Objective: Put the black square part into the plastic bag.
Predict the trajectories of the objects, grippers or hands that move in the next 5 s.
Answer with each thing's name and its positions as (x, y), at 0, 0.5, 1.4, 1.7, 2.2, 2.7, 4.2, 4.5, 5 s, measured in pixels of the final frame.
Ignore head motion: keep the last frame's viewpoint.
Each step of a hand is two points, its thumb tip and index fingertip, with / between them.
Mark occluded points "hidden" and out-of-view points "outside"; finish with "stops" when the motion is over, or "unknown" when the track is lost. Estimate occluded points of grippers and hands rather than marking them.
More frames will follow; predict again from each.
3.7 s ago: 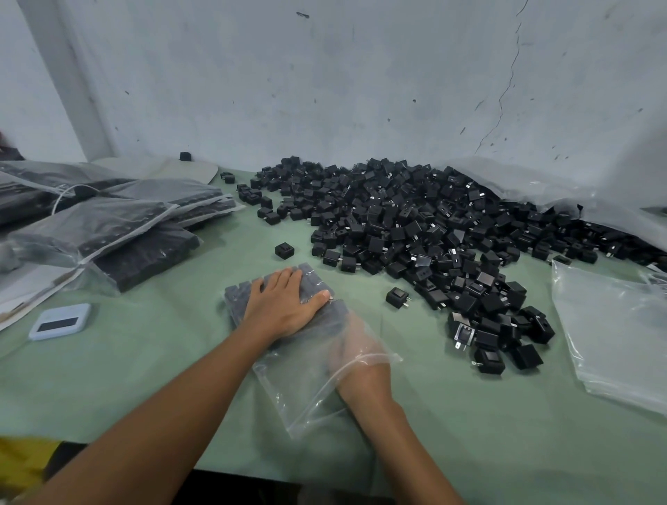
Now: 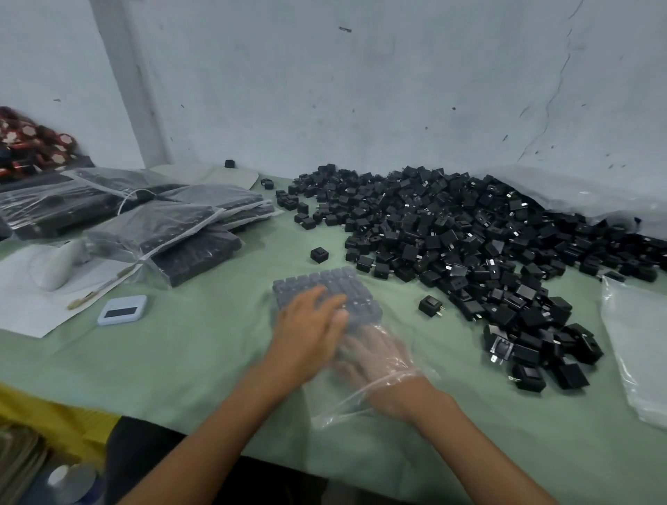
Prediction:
clear zip bag with rows of black parts: (342, 335) (351, 314) (352, 312) (357, 317) (352, 311) stops
black square plug adapter: (430, 306) (430, 306) (452, 300) (466, 350) hidden hidden hidden hidden hidden
left hand: (339, 309)/(343, 294) (336, 292)/(335, 282) (408, 398)/(376, 374) (381, 366)/(364, 373) (379, 349)/(368, 363) (339, 335)/(340, 342) (325, 318)/(314, 296) (323, 321)/(318, 303) (324, 324)/(313, 301)
right hand: (340, 369)/(330, 347) (356, 335)/(356, 320) (444, 300)/(445, 296) (478, 350)/(456, 337) (366, 347)/(353, 333) (327, 341)/(327, 342) (344, 342)/(338, 324) (339, 320)/(338, 313) (352, 331)/(355, 311)

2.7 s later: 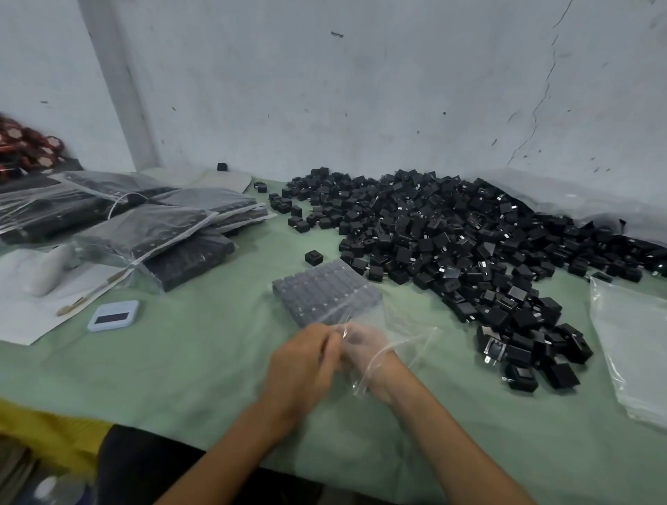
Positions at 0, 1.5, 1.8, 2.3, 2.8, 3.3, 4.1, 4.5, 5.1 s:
black square plug adapter: (494, 350) (494, 350) (494, 350) (494, 350) (495, 345) (458, 373) hidden hidden hidden
left hand: (333, 337)/(334, 345) (320, 321)/(308, 299) (317, 324)/(312, 306) (319, 327)/(307, 303) (325, 329)/(312, 305) (325, 327)/(312, 304) (322, 326)/(311, 304) stops
right hand: (321, 343)/(322, 345) (339, 344)/(333, 327) (334, 323)/(333, 316) (346, 333)/(349, 313) (487, 346)/(490, 334) (462, 373)/(449, 359) (340, 338)/(334, 331) (338, 331)/(330, 334) (338, 334)/(330, 341)

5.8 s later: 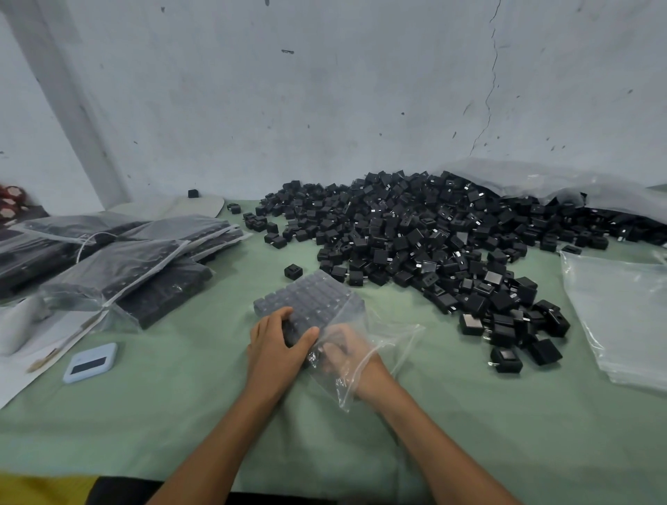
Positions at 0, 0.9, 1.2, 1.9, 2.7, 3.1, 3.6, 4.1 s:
black square plug adapter: (505, 360) (505, 360) (480, 364) (345, 346) hidden hidden hidden hidden
left hand: (314, 328)/(292, 309) (312, 327)/(289, 307) (312, 328)/(289, 307) (312, 327)/(289, 307) (311, 327)/(289, 307) (312, 328)/(301, 313) (318, 334)/(318, 322) (320, 334)/(330, 327)
right hand: (325, 346)/(324, 336) (485, 366)/(494, 351) (468, 370)/(457, 346) (347, 333)/(335, 335) (327, 339)/(327, 330) (334, 339)/(328, 335) (330, 341)/(329, 337) (343, 337)/(338, 332)

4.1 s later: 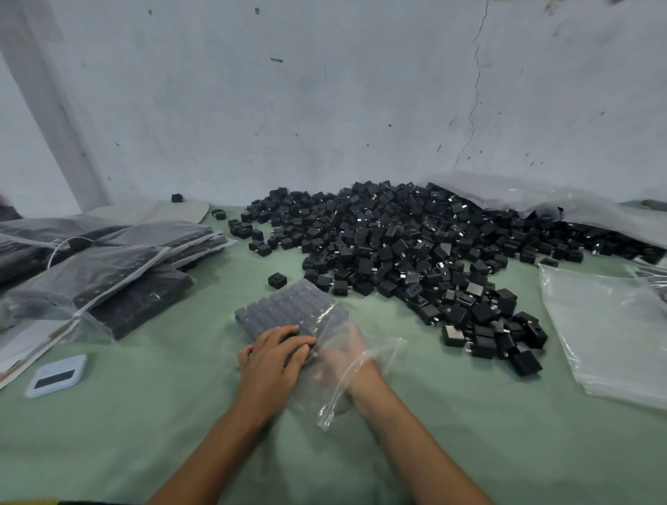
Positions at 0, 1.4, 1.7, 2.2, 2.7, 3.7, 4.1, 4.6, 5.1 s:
black square plug adapter: (484, 347) (477, 344) (478, 335) (455, 341) (447, 348) hidden hidden hidden hidden
right hand: (326, 348)/(321, 342) (478, 356)/(468, 343) (470, 338)/(471, 320) (457, 332)/(447, 326) (448, 344)/(432, 337) (325, 344)/(325, 333) (325, 347)/(318, 344) (322, 346)/(311, 344) (447, 327)/(443, 315)

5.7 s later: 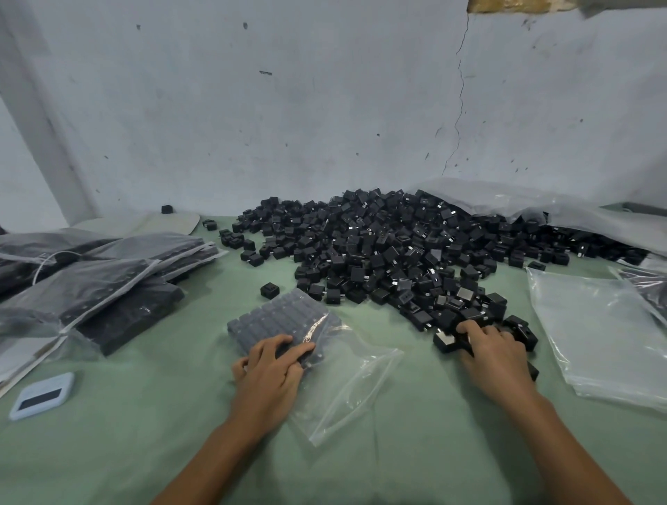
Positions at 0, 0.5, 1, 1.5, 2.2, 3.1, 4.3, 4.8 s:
clear zip bag with rows of black parts: (308, 357) (308, 358) (307, 358) (305, 353) (305, 355) (304, 356) (310, 337) (307, 353)
black square plug adapter: (466, 342) (451, 309) (361, 416) hidden hidden hidden hidden hidden
left hand: (291, 361)/(309, 342) (292, 361)/(310, 342) (290, 359)/(309, 341) (291, 359)/(309, 340) (303, 355)/(324, 335) (308, 358)/(329, 339) (308, 371)/(333, 364) (312, 360)/(331, 336)
right hand: (462, 346)/(462, 325) (460, 306)/(444, 295) (359, 414)/(355, 405) (333, 352)/(324, 356) (336, 352)/(334, 331) (344, 386)/(333, 379) (335, 264)/(349, 260) (418, 315)/(419, 308)

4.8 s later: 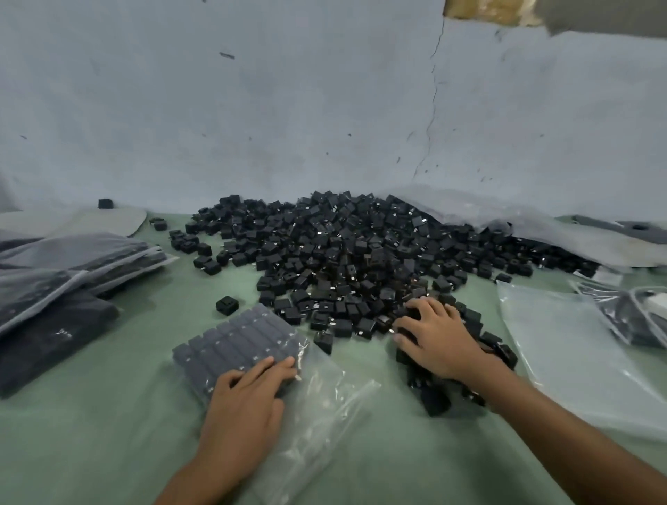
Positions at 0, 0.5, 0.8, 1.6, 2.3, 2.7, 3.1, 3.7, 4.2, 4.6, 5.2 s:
clear zip bag with rows of black parts: (271, 387) (272, 391) (274, 392) (265, 380) (264, 384) (259, 393) (250, 398) (245, 403) (248, 408) stops
black square plug adapter: hidden (437, 409) (440, 392) (308, 394) hidden hidden hidden hidden hidden hidden hidden
black square plug adapter: (324, 342) (324, 342) (324, 342) (324, 342) (324, 342) (324, 342) (324, 342) (324, 342) (324, 342) (325, 342) (314, 465)
left hand: (276, 396)/(299, 365) (274, 396)/(296, 371) (273, 395)/(295, 370) (275, 391)/(297, 369) (272, 395)/(295, 372) (262, 403)/(289, 383) (268, 389)/(289, 376) (276, 390)/(297, 366) stops
right hand: (395, 336)/(395, 326) (422, 423)/(428, 398) (430, 394)/(426, 376) (309, 389)/(301, 387) (319, 399)/(300, 403) (284, 400)/(286, 388) (283, 400)/(282, 382) (280, 404)/(289, 373) (368, 407)/(345, 409) (322, 348)/(315, 329) (325, 465)/(311, 460)

